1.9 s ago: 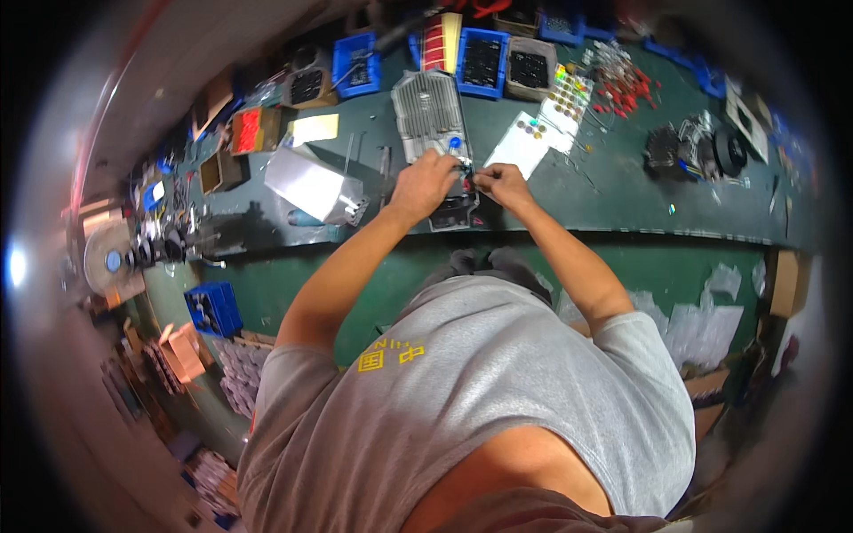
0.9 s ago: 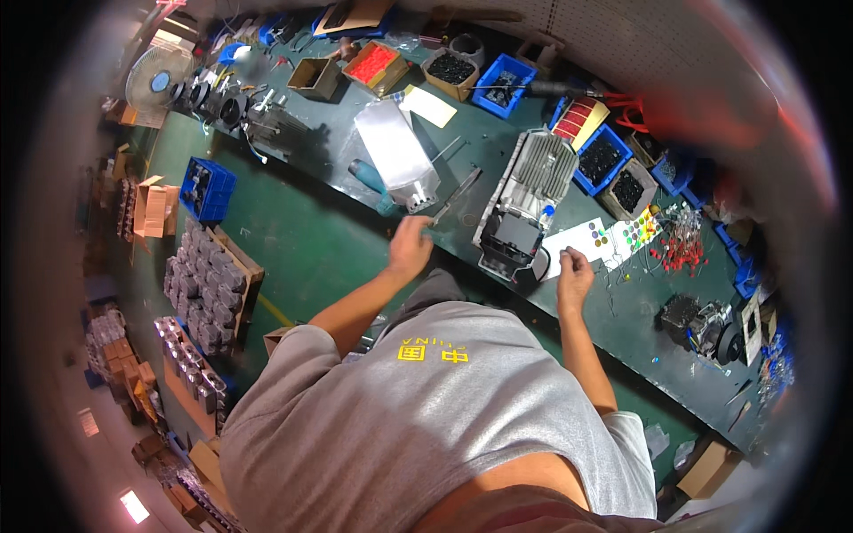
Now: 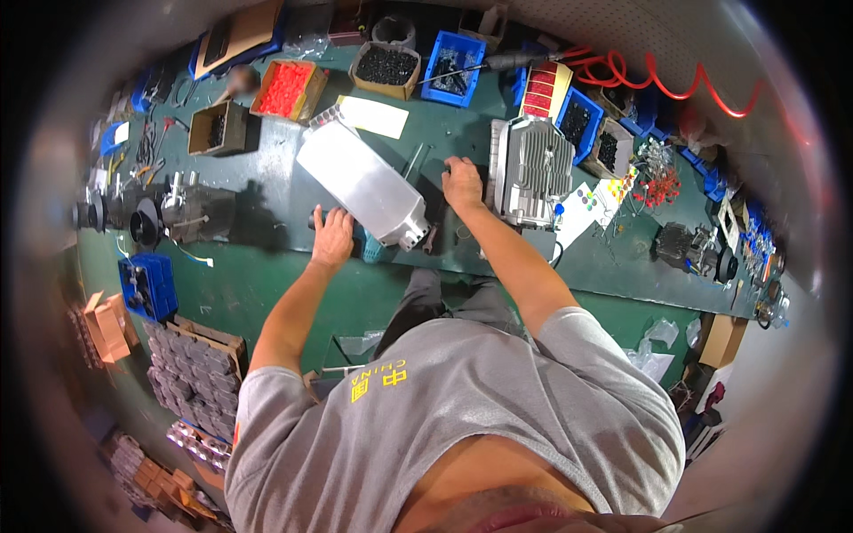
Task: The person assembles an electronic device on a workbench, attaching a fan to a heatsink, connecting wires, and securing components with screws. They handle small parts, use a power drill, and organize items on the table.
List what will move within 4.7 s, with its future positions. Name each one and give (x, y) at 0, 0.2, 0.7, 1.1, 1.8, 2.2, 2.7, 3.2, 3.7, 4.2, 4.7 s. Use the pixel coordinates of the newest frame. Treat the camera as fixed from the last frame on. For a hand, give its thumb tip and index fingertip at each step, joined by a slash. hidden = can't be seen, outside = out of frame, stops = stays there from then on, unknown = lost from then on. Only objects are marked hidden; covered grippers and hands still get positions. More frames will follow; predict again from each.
teal cordless drill: (368, 244) (371, 247) (336, 262) (306, 289) (331, 254) (430, 270) (487, 294) (525, 295) (586, 283) (615, 267) (643, 270)
small screw: hidden hidden hidden hidden (482, 171) (551, 203) (565, 241) (532, 217) hidden hidden hidden
left hand: (345, 235)/(348, 214) (347, 243)/(349, 221) (311, 263)/(313, 242) (284, 301)/(280, 288) (353, 261)/(350, 248) (424, 272)/(420, 262) (465, 294)/(459, 284) (485, 293)/(477, 262) (524, 281)/(510, 251) (535, 266)/(535, 235) (560, 269)/(556, 241)
right hand: (446, 172)/(449, 162) (447, 170)/(448, 163) (444, 182)/(446, 180) (466, 153)/(468, 144) (493, 173)/(485, 164) (557, 214)/(551, 204) (573, 244)/(566, 234) (540, 223)/(534, 213) (541, 236)/(536, 220) (538, 254)/(533, 240) (515, 277)/(513, 258)

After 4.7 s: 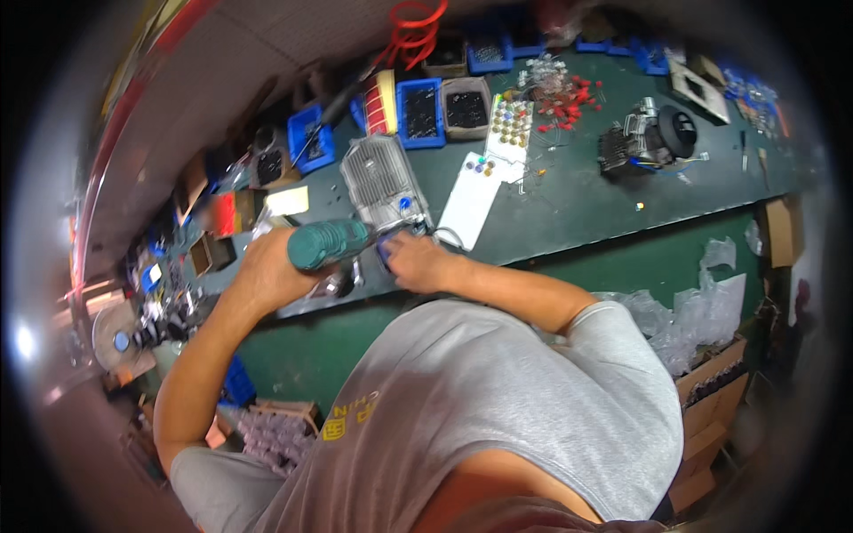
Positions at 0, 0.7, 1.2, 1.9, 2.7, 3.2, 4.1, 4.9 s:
teal cordless drill: (329, 243) (320, 247) (271, 293) stops
small red rubber clip: hidden hidden hidden hidden hidden (312, 234) (356, 226) (358, 227)
left hand: (329, 271)/(320, 250) (335, 276)/(323, 249) (296, 297)/(273, 290) (274, 282)/(261, 279) (235, 198)/(231, 198) (311, 234)/(306, 226) (355, 232)/(357, 223) (359, 234)/(359, 218)
right hand: (404, 281)/(399, 264) (407, 276)/(405, 262) (406, 265)/(404, 253) (414, 250)/(414, 243) (409, 257)/(409, 251) (335, 210)/(330, 221) (366, 224)/(364, 229) (364, 226)/(365, 222)

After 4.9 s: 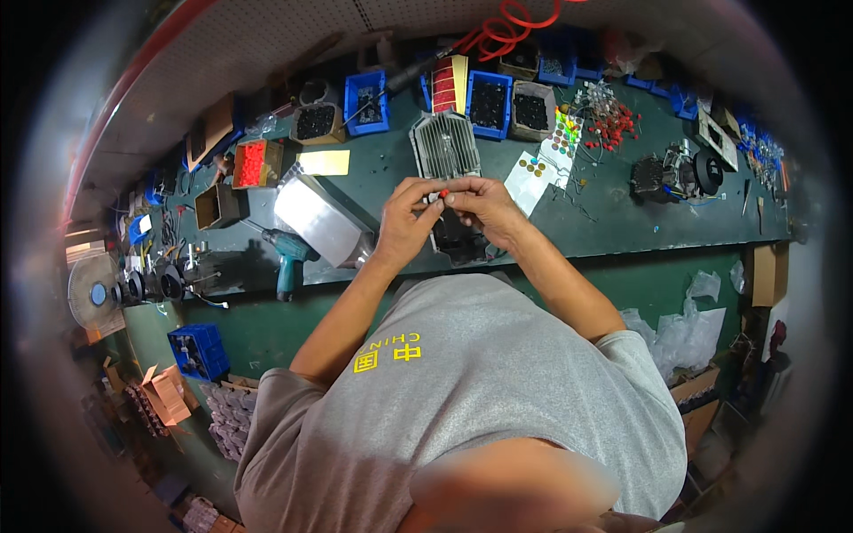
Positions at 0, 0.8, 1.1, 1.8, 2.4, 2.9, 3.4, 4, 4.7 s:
small red rubber clip: (441, 195) (439, 198) (441, 198) (445, 175) (437, 175) (421, 141) (420, 140) stops
left hand: (442, 202)/(445, 186) (437, 207)/(441, 191) (440, 206)/(442, 192) (441, 182)/(446, 169) (439, 183)/(435, 183) (421, 140)/(420, 148) (420, 139)/(415, 148) (457, 164)/(455, 153) (460, 181)/(461, 169)
right hand: (449, 196)/(445, 193) (445, 196)/(444, 204) (447, 194)/(447, 205) (451, 172)/(449, 181) (442, 170)/(451, 178) (427, 150)/(427, 145) (436, 138)/(433, 137) (482, 124)/(449, 138) (470, 172)/(463, 171)

